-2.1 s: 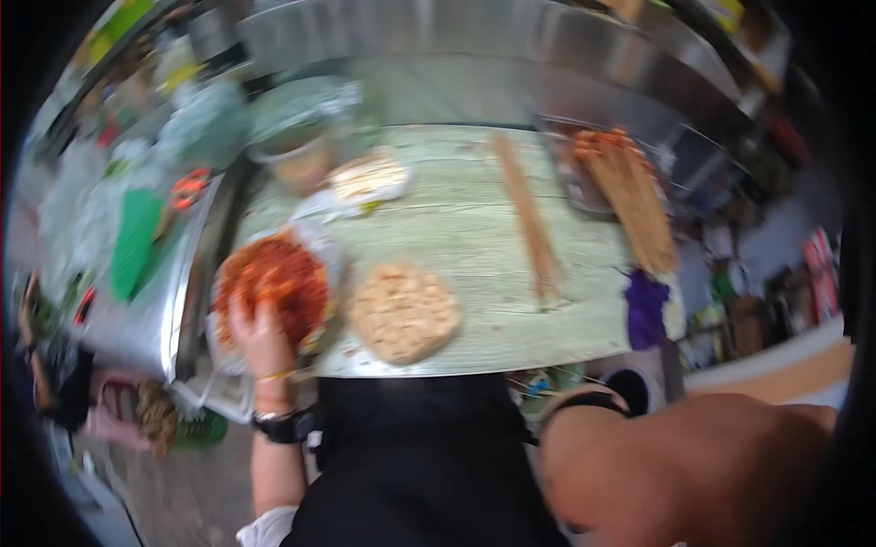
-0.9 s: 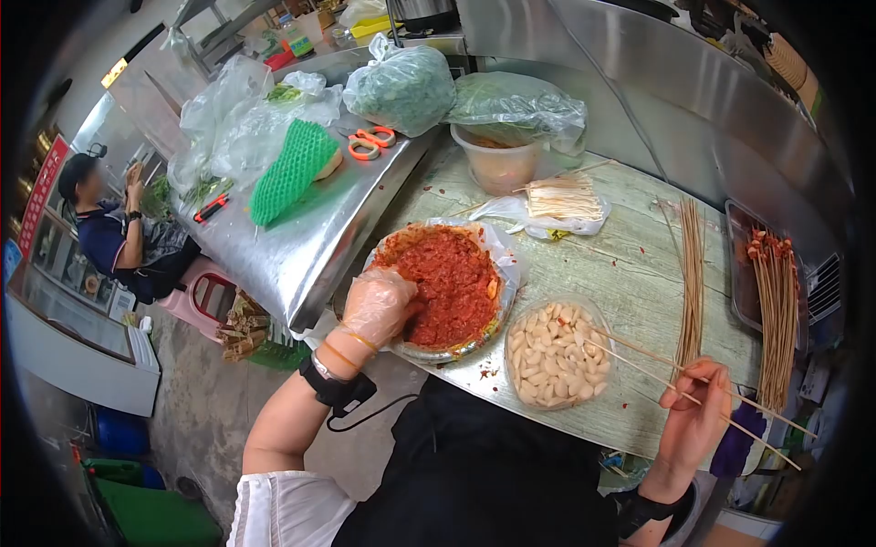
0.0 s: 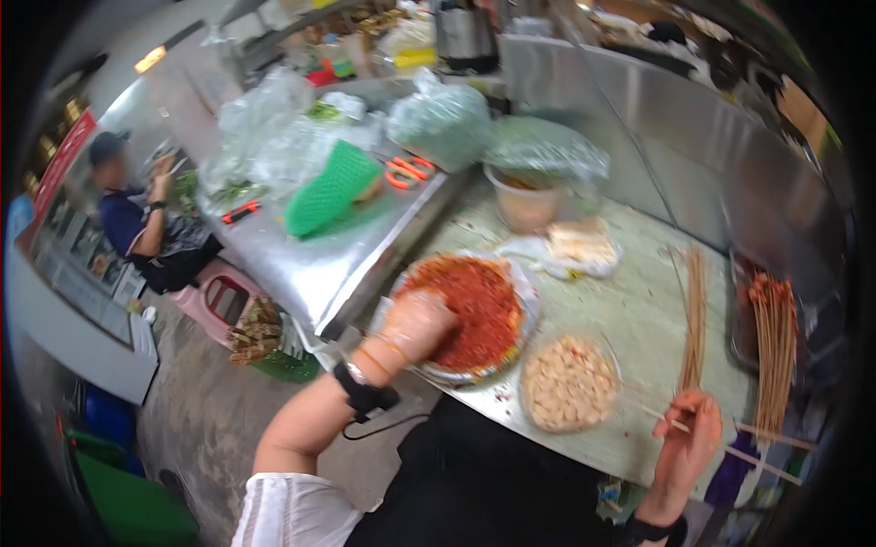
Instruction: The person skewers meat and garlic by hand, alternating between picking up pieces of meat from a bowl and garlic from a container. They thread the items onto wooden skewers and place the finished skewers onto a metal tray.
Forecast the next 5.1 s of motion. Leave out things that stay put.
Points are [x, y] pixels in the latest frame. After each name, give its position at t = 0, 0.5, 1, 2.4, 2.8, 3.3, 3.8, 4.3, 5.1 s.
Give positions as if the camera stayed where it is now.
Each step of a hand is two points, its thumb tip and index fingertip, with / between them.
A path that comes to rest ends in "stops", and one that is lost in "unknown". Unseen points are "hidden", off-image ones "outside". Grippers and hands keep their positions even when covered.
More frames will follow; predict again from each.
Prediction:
pair of wooden skewers: [719, 432] hidden hidden [708, 424] [712, 408] [721, 421] [731, 395] [725, 389] [728, 400]
piece of red marinated meat: hidden hidden hidden [462, 311] [471, 322] [472, 319] [472, 316] [471, 317] [507, 323]

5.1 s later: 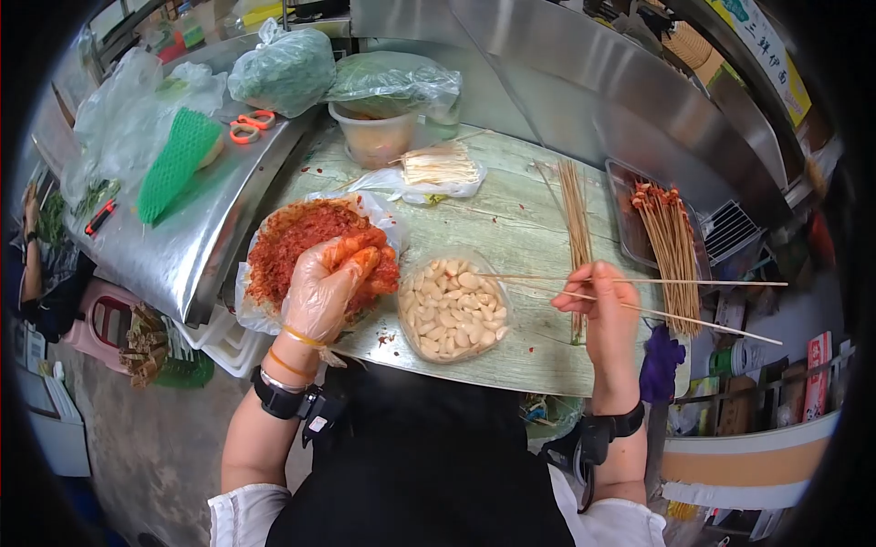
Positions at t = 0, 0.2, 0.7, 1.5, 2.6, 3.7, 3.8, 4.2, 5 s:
pair of wooden skewers: [638, 294] [637, 295] [629, 276] [612, 282] [658, 375] [597, 402] [594, 406] [551, 398] [545, 393]
piece of red marinated meat: [364, 254] [387, 256] [404, 265] [432, 280] [412, 257] [393, 262] stops
left hand: [369, 256]/[381, 240] [385, 257]/[399, 245] unknown
right hand: [603, 263]/[573, 278] [611, 263]/[580, 276] [576, 250]/[552, 266] [599, 255]/[564, 273] [597, 317]/[553, 325] [556, 363]/[528, 351] [558, 366]/[524, 353] [513, 371]/[495, 352] [500, 360]/[486, 346]

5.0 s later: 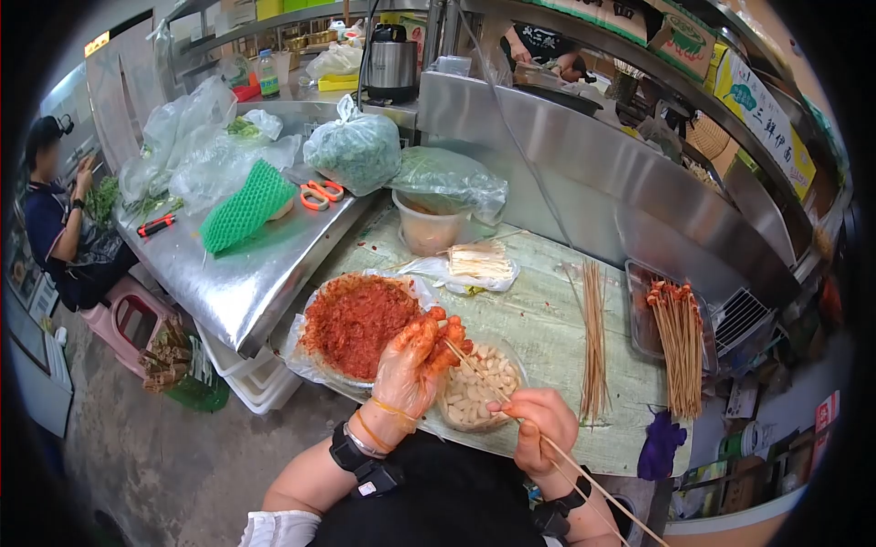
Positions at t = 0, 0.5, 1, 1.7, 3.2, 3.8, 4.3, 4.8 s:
pair of wooden skewers: [550, 444] [506, 441] [469, 434] [453, 447] [441, 437] [445, 388] [668, 319] hidden
piece of red marinated meat: [439, 335] [424, 333] [399, 328] [389, 322] [385, 323] [378, 321] [646, 246] hidden
left hand: [423, 328]/[437, 316] [405, 325]/[416, 313] [384, 323]/[392, 313] [379, 316]/[385, 307] [378, 315]/[382, 310] [363, 313]/[365, 306] [367, 317]/[362, 300] [370, 320]/[365, 302]
right hand: [519, 418]/[510, 407] [471, 413]/[473, 402] [428, 394]/[428, 383] [403, 378]/[403, 370] [414, 390]/[412, 369] [424, 397]/[420, 378] [685, 343]/[681, 326] [657, 329]/[650, 324]

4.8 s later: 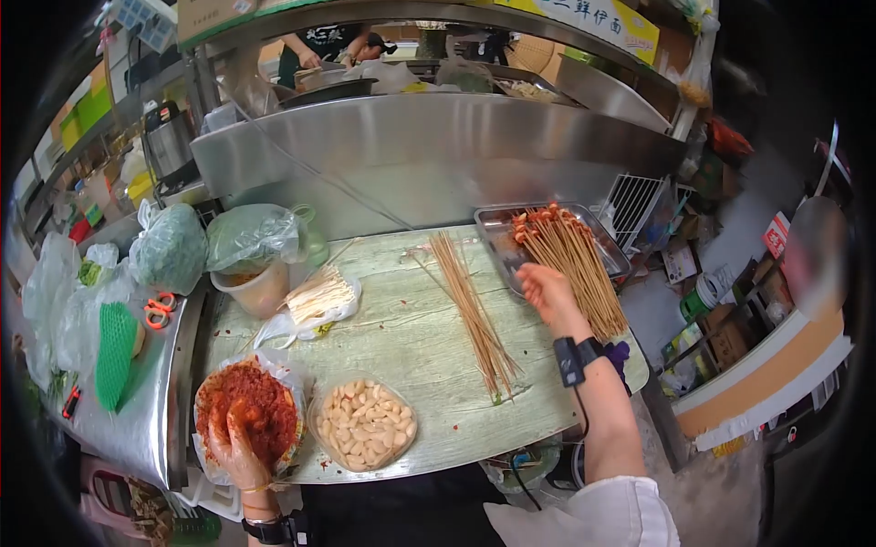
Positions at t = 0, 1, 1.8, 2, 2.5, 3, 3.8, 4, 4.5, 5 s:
pair of wooden skewers: hidden hidden [514, 367] [519, 383] [517, 394] [509, 399] [497, 386] [508, 387] [506, 378] [522, 376]
piece of red marinated meat: hidden hidden hidden hidden hidden [228, 412] [230, 408] [239, 410] [248, 408] [248, 413]
left hand: [231, 417]/[223, 400] [234, 417]/[228, 402] [202, 424]/[204, 417] [241, 447]/[238, 438] [262, 450]/[256, 444] [233, 410]/[235, 409] [236, 407]/[241, 398] [243, 406]/[249, 397] [253, 409]/[260, 402] [253, 410]/[259, 403]
right hand: [531, 270]/[522, 268] [492, 308]/[495, 316] [504, 348]/[488, 360] [509, 358]/[490, 373] [510, 372]/[492, 389] [504, 378]/[486, 394] [445, 370]/[425, 385] [429, 381]/[417, 397] [429, 379]/[420, 398] [445, 380]/[435, 397]

